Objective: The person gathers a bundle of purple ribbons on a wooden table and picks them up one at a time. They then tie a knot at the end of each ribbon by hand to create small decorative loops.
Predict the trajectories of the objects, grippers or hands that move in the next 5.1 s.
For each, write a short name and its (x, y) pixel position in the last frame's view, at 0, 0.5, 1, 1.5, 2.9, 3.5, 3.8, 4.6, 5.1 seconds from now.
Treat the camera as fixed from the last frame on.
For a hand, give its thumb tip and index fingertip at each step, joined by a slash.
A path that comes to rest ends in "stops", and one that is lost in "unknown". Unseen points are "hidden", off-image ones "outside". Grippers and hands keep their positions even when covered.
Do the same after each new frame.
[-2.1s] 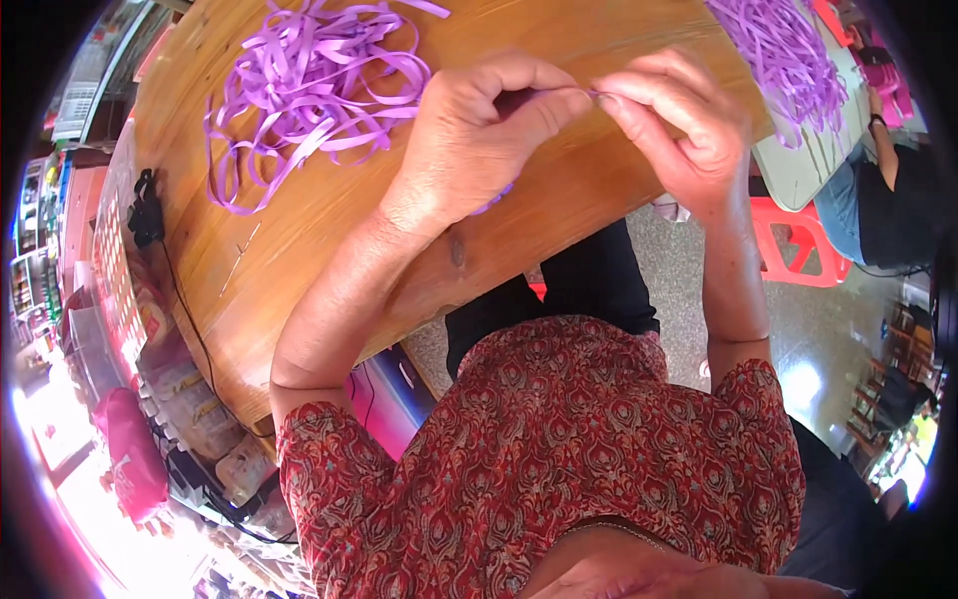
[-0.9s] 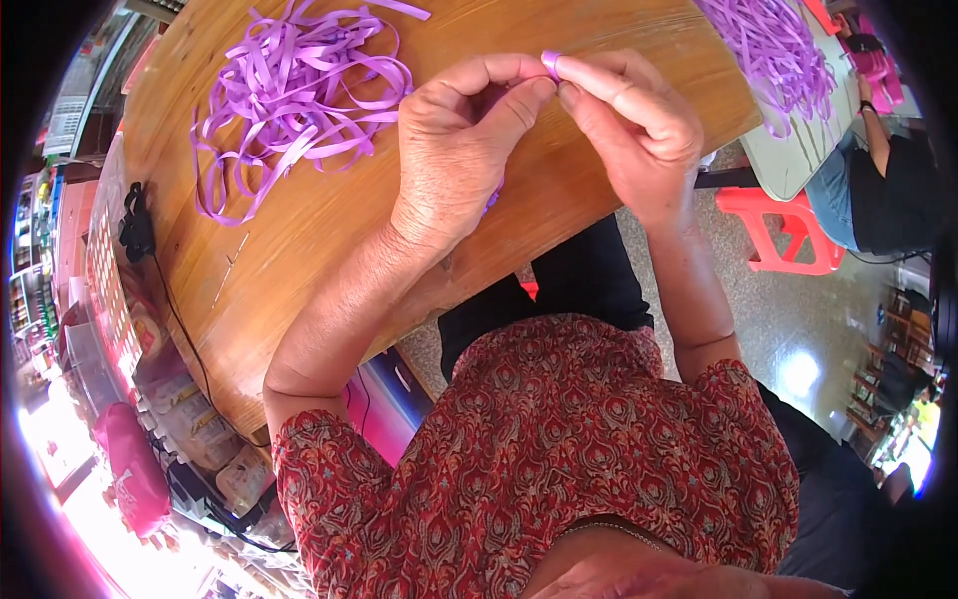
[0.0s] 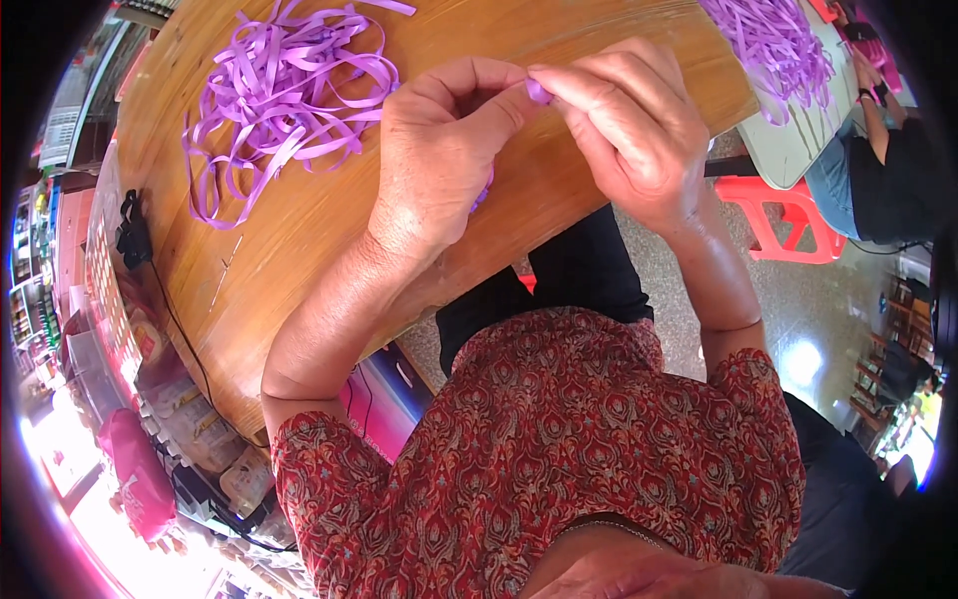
purple ribbon lanyard with plastic clasp: (486, 186) (482, 187) (485, 184) (536, 71) (488, 180) (491, 179) (490, 182) (487, 191) (483, 203)
left hand: (535, 86)/(531, 86) (540, 89)/(536, 91) (536, 78)/(536, 76) (510, 74)/(527, 60) (542, 91)/(543, 80) (547, 101)/(550, 83) (544, 99)/(552, 91) (534, 107)/(537, 94) (522, 98)/(523, 88)
right hand: (573, 97)/(551, 70) (575, 88)/(564, 51) (571, 81)/(561, 70) (562, 75)/(557, 51) (584, 98)/(590, 55) (601, 88)/(607, 68) (557, 125)/(555, 66) (593, 131)/(590, 76) (595, 106)/(597, 92)

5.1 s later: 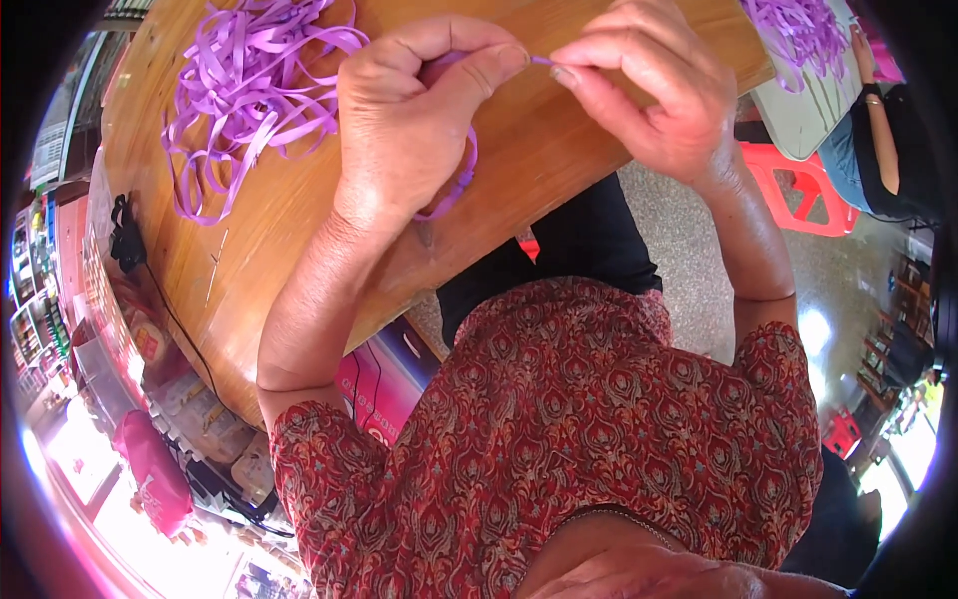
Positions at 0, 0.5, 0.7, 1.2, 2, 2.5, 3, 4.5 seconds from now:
purple ribbon lanyard with plastic clasp: (467, 175) (463, 182) (449, 185) (396, 67) (383, 118) (405, 128) (409, 74) (391, 223)
left hand: (507, 59)/(507, 48) (349, 114)/(343, 108) (331, 171)/(323, 163) (404, 146)/(368, 120) (402, 124)/(400, 94) (312, 199)/(305, 191) (202, 270)/(199, 267) (337, 190)/(310, 119)
right hand: (587, 63)/(588, 47) (619, 3)/outside (480, 135)/(444, 116) (446, 85)/(424, 72) (429, 96)/(364, 66) (613, 31)/outside (810, 27)/(806, 9) (424, 145)/(356, 84)

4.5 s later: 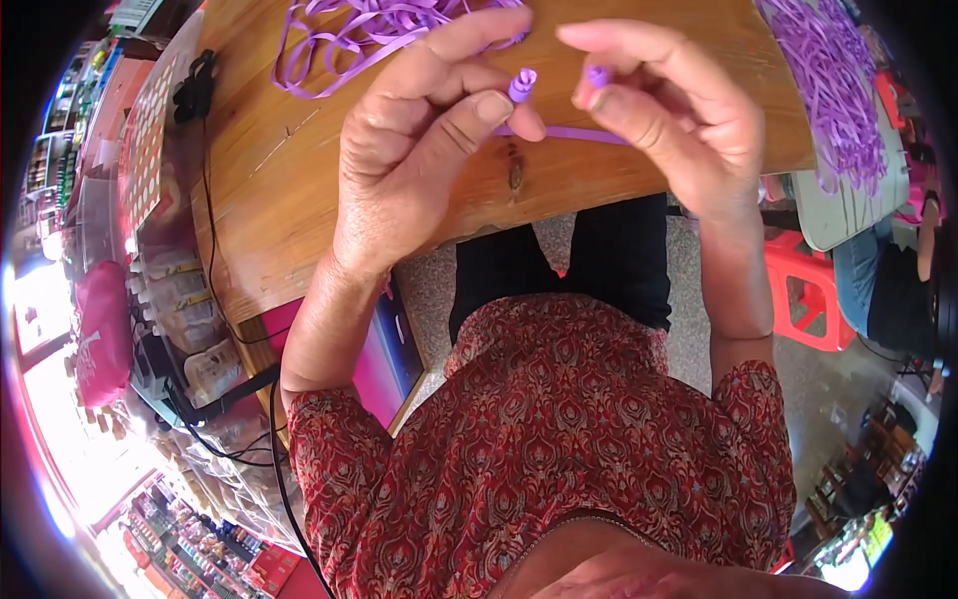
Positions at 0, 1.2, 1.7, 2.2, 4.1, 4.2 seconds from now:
purple ribbon lanyard with plastic clasp: (566, 133) (568, 103) (556, 120) (550, 110) (525, 147) (531, 142)
left hand: (518, 97)/(525, 39) (525, 118)/(530, 103) (507, 104)/(499, 77) (566, 140)/(554, 73) (529, 149)/(519, 116) (526, 142)/(526, 117)
right hand: (601, 100)/(579, 36) (555, 117)/(548, 70) (599, 101)/(575, 32) (590, 115)/(590, 78) (570, 168)/(571, 126) (574, 166)/(577, 122)

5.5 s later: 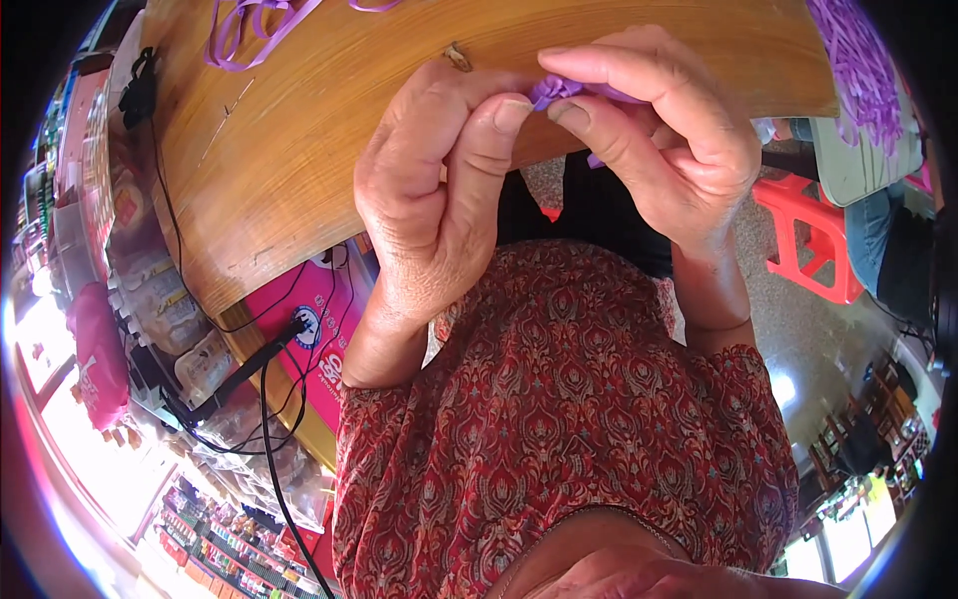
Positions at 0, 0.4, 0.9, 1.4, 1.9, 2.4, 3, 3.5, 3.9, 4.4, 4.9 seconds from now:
purple ribbon lanyard with plastic clasp: (554, 91) (571, 133) (549, 111) (550, 106) (549, 96) (540, 105) (560, 110) (566, 116) (597, 137) (617, 160) (582, 100)
left hand: (524, 109)/(525, 78) (558, 135)/(554, 109) (515, 108)/(497, 71) (528, 116)/(516, 77) (516, 104)/(509, 80) (515, 114)/(501, 90) (532, 118)/(527, 94) (545, 130)/(540, 108) (567, 150)/(560, 130) (592, 178)/(580, 158) (556, 113)/(546, 102)
right hand: (570, 104)/(551, 59) (575, 102)/(549, 59) (564, 121)/(545, 74) (568, 125)/(555, 80) (573, 118)/(558, 62) (571, 118)/(558, 84) (576, 121)/(574, 90) (585, 120)/(587, 93) (609, 144)/(619, 116) (629, 182)/(630, 144) (619, 112)/(613, 87)

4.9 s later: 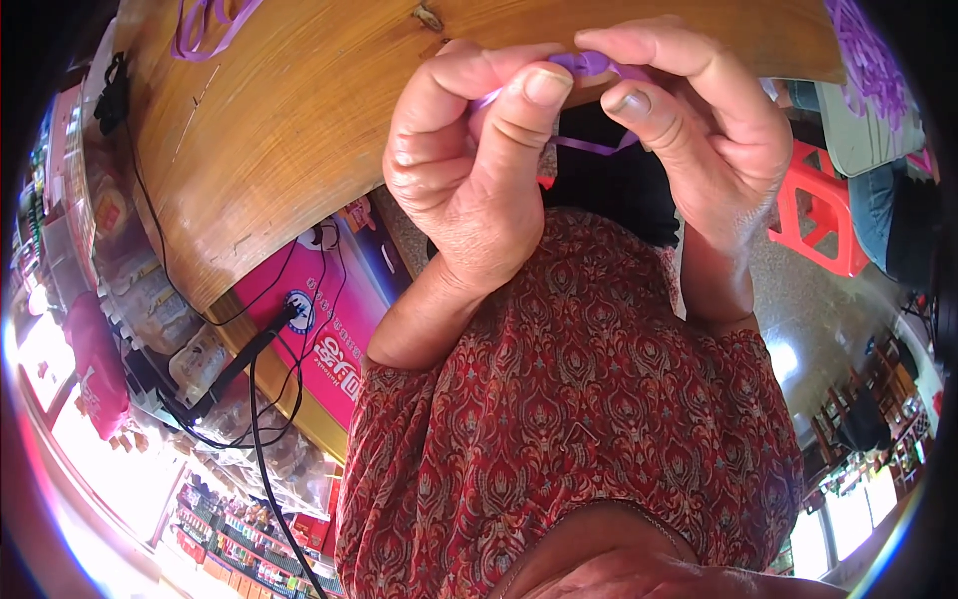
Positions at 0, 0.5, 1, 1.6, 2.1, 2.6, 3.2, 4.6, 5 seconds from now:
purple ribbon lanyard with plastic clasp: (581, 64) (585, 69) (599, 84) (636, 142) (644, 177) (622, 160) (572, 139) (557, 24) (584, 45)
left hand: (550, 79)/(537, 67) (552, 84)/(536, 65) (564, 98)/(552, 76) (611, 155)/(600, 134) (623, 193)/(609, 162) (614, 179)/(608, 152) (526, 51)/(544, 50) (536, 50)/(524, 20) (548, 58)/(542, 25)
right hand: (623, 79)/(616, 50) (603, 83)/(590, 13) (642, 102)/(635, 22) (630, 168)/(643, 134) (646, 206)/(645, 163) (644, 154)/(639, 173) (617, 98)/(597, 62) (594, 72)/outside (596, 66)/(603, 4)

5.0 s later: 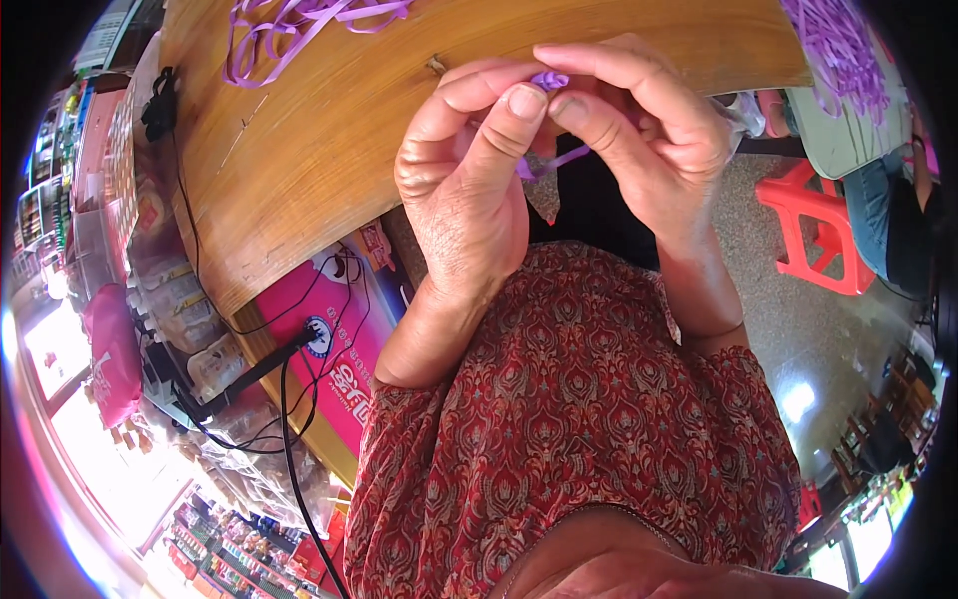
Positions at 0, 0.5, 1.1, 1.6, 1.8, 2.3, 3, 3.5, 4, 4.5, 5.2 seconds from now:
purple ribbon lanyard with plastic clasp: (549, 81) (560, 86) (566, 87) (544, 84) (551, 78) (561, 110) (558, 164) (559, 219) (536, 196) (562, 145) (538, 204)
left hand: (524, 93)/(518, 69) (532, 95)/(532, 75) (551, 106)/(543, 93) (504, 95)/(515, 79) (513, 88)/(527, 75) (534, 108)/(539, 109) (563, 201)/(561, 212) (579, 341)/(574, 331) (527, 217)/(524, 197) (533, 185)/(525, 153) (533, 222)/(533, 193)
right hand: (561, 96)/(559, 48) (589, 94)/(577, 62) (612, 57)/(613, 44) (624, 54)/(614, 37) (598, 87)/(583, 48) (563, 146)/(550, 93) (597, 210)/(626, 184) (608, 337)/(632, 303) (595, 183)/(593, 174) (633, 106)/(587, 84) (563, 220)/(541, 167)

